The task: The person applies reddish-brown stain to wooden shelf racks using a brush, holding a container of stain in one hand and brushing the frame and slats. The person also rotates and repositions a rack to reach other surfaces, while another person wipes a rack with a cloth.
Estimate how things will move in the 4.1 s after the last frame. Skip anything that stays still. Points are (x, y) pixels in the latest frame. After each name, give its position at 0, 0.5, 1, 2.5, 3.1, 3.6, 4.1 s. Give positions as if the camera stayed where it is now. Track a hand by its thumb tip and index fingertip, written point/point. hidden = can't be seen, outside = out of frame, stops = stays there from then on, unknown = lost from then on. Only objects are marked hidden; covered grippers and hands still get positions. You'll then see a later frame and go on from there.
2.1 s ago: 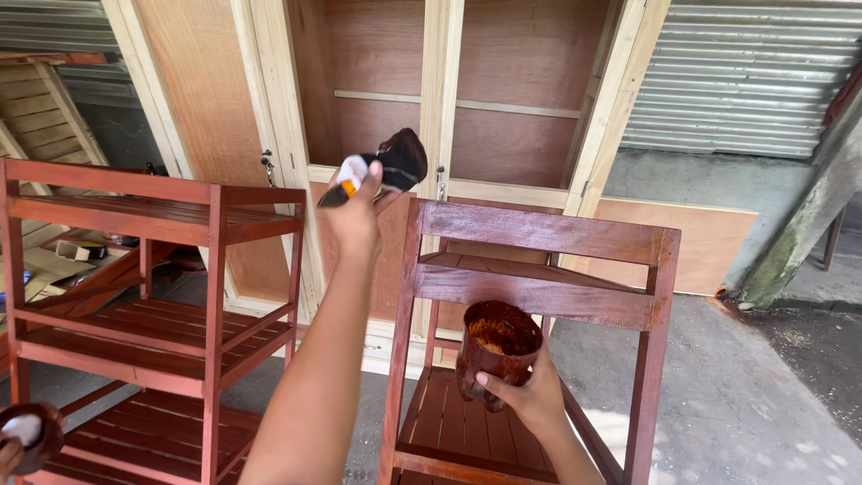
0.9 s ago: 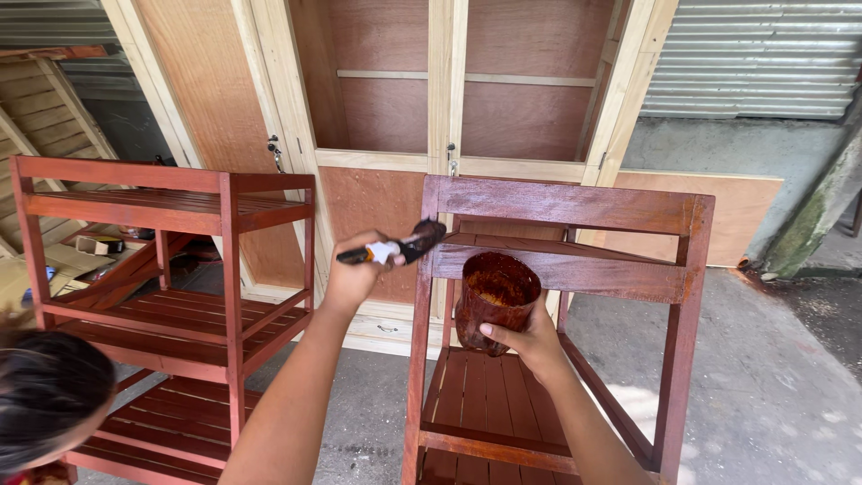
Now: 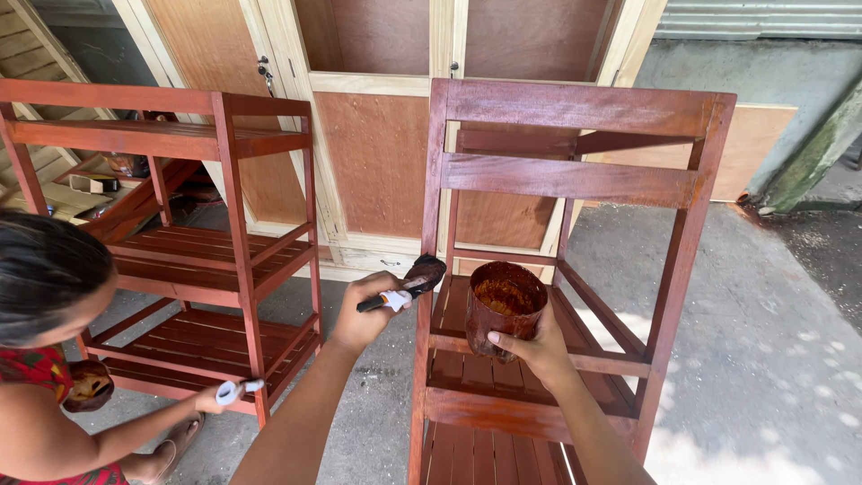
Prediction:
black paintbrush with white-wrapped handle: (407, 290) (406, 350) (402, 338) (426, 90) (414, 199) (401, 293) (393, 363)
cut plastic bottle stain container: (504, 309) (529, 399) (529, 414) (519, 319) (502, 372) (492, 428) (473, 483)
left hand: (408, 305)/(397, 296) (413, 358)/(405, 347) (414, 336)/(407, 329) (432, 98)/(421, 88) (418, 203)/(402, 201) (403, 300)/(385, 299) (390, 374)/(382, 368)
right hand: (493, 336)/(518, 286) (517, 433)/(543, 376) (515, 442)/(546, 390) (495, 335)/(543, 303) (479, 390)/(525, 349) (471, 451)/(514, 410) outside/(497, 462)

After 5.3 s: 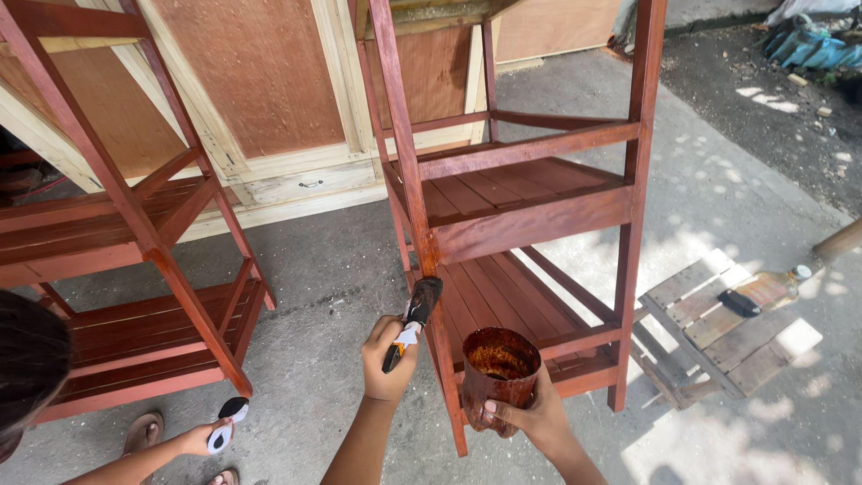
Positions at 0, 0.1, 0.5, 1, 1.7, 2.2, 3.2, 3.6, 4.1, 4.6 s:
black paintbrush with white-wrapped handle: (414, 322) (416, 329) (430, 369) (436, 408) (442, 466) (447, 484) outside outside outside outside
cut plastic bottle stain container: (500, 377) (500, 384) (521, 425) (518, 483) outside outside (522, 428) (523, 422) (525, 431) outside
left hand: (414, 333)/(407, 328) (416, 339)/(409, 334) (431, 379)/(428, 369) (438, 416)/(433, 410) (444, 469)/(439, 465) outside/(444, 484) outside outside outside outside/(477, 482)
right hand: (488, 401)/(509, 350) (492, 409)/(513, 359) (509, 452)/(534, 403) outside/(533, 462) outside outside/(544, 480) (521, 448)/(523, 416) (520, 443)/(522, 408) (522, 456)/(529, 416) outside/(572, 468)

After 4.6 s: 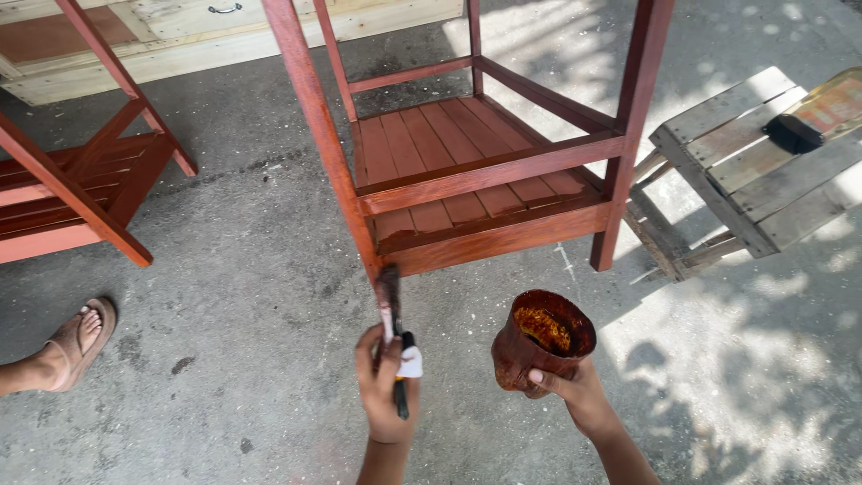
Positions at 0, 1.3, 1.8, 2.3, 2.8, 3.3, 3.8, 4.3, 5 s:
black paintbrush with white-wrapped handle: (396, 339) (493, 330) (435, 296) (424, 247) (372, 255) (435, 210) (390, 111) (473, 116) outside
cut plastic bottle stain container: (543, 341) (601, 317) (531, 276) (552, 256) (573, 222) (558, 215) (571, 202) (588, 185) (553, 71)
left hand: (409, 352)/(402, 332) (498, 361)/(497, 336) (439, 326)/(436, 304) (424, 253)/(417, 234) (391, 259)/(379, 251) (442, 231)/(439, 212) (402, 103)/(382, 87) (481, 117)/(462, 101) outside
right hand: (531, 371)/(543, 323) (584, 349)/(599, 303) (508, 310)/(529, 268) (539, 292)/(558, 241) (570, 260)/(572, 214) (560, 254)/(555, 209) (571, 240)/(569, 201) (586, 222)/(582, 191) (547, 118)/(558, 52)

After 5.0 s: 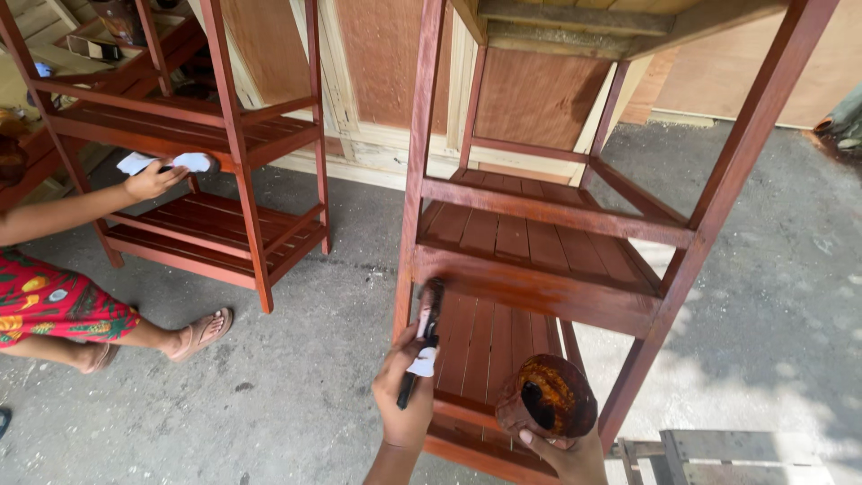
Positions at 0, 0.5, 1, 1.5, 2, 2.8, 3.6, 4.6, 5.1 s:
black paintbrush with white-wrapped handle: (423, 344) (484, 342) (453, 291) (480, 224) (411, 236) (505, 184) outside outside outside
cut plastic bottle stain container: (547, 403) (553, 378) (559, 336) (580, 296) (590, 271) (572, 251) (610, 176) (645, 128) (662, 126)
left hand: (428, 357)/(423, 344) (473, 348)/(476, 331) (460, 301)/(461, 293) (479, 232)/(476, 218) (423, 250)/(416, 236) (511, 192)/(506, 175) outside outside outside
right hand: (527, 433)/(558, 389) (528, 404)/(561, 359) (536, 361)/(570, 331) (568, 324)/(589, 285) (581, 300)/(601, 255) (565, 279)/(589, 233) (592, 207)/(625, 155) (624, 157)/(669, 113) (641, 153)/(689, 109)

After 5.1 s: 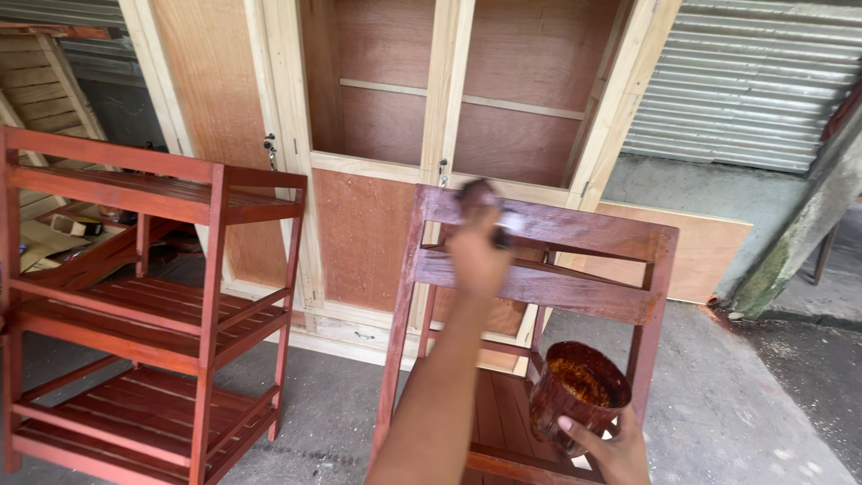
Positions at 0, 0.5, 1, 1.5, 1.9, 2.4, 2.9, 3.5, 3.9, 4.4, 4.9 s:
black paintbrush with white-wrapped handle: (490, 216) (401, 194) (417, 273) outside outside (414, 379) (385, 228) (392, 303) (401, 333) (411, 147) (423, 239)
cut plastic bottle stain container: (576, 396) (555, 427) (516, 446) outside outside outside (479, 455) (467, 467) (460, 465) (474, 471) outside
left hand: (504, 230)/(501, 205) (412, 200)/(402, 195) (423, 280)/(421, 256) outside outside (415, 392)/(417, 363) (379, 240)/(383, 243) (378, 321)/(391, 333) (400, 352)/(414, 337) (419, 154)/(412, 139) (421, 250)/(422, 249)
right hand: (564, 421)/(594, 381) (543, 447)/(573, 414) (492, 474)/(533, 426) outside/(518, 468) outside outside/(514, 475) (454, 468)/(506, 444) (439, 478)/(499, 458) (431, 477)/(491, 454) (445, 482)/(509, 461) outside

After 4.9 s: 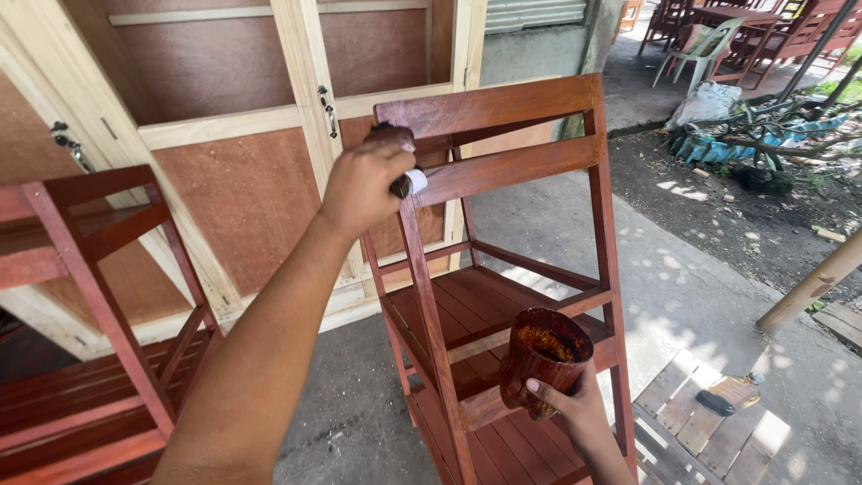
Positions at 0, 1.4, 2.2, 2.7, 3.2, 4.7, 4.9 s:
black paintbrush with white-wrapped handle: (400, 162) (454, 388) outside outside outside (737, 470) (748, 473)
cut plastic bottle stain container: (544, 360) outside outside outside outside (739, 469) (749, 474)
left hand: (402, 174)/(405, 173) (462, 400)/(466, 387) outside outside outside outside/(718, 459) outside/(719, 474)
right hand: (533, 380)/(558, 340) outside outside outside outside (726, 478)/(755, 459) (733, 482)/(767, 468)

